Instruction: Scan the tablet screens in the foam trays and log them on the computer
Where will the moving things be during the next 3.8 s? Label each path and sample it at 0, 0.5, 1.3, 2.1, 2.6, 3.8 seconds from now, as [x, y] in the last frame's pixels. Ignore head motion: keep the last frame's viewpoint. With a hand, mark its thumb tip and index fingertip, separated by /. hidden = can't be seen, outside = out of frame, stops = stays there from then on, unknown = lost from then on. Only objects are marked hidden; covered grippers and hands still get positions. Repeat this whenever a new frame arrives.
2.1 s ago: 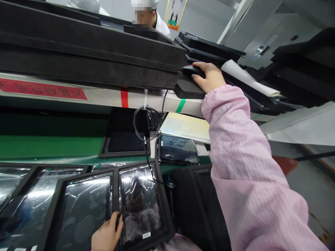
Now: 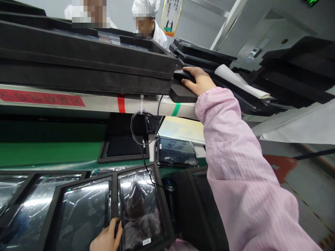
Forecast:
right hand: [182, 81]/[181, 70] [184, 83]/[180, 71] [184, 82]/[181, 71] [185, 83]/[181, 71] [184, 82]/[181, 70] [243, 109]/[254, 94]

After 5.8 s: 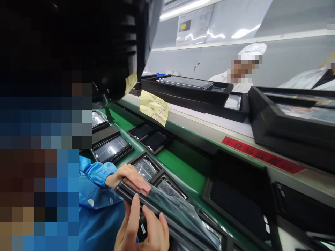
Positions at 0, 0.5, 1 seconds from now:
black foam tablet tray: [225, 241] [236, 247] outside
left hand: [140, 208]/[157, 217] [137, 210]/[154, 217] outside

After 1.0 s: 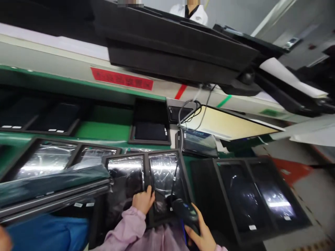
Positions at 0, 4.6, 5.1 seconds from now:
black wired mouse: [244, 77] [248, 69] [244, 76]
black barcode scanner: [185, 213] [215, 178] [198, 180]
right hand: [187, 223]/[192, 205] [251, 72]/[254, 58] [200, 180]/[201, 170]

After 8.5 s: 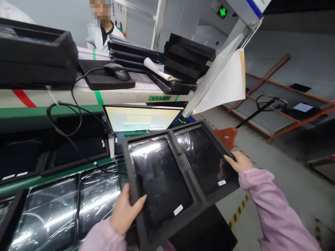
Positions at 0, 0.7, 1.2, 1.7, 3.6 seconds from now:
black foam tablet tray: [183, 174] [186, 171] [174, 152] stops
black foam tablet tray: [8, 216] [8, 216] [8, 216] outside [14, 220]
film-covered tablet: outside outside outside outside [61, 222]
left hand: [140, 197]/[133, 189] [159, 185]/[154, 186] [91, 199]/[93, 200] outside outside

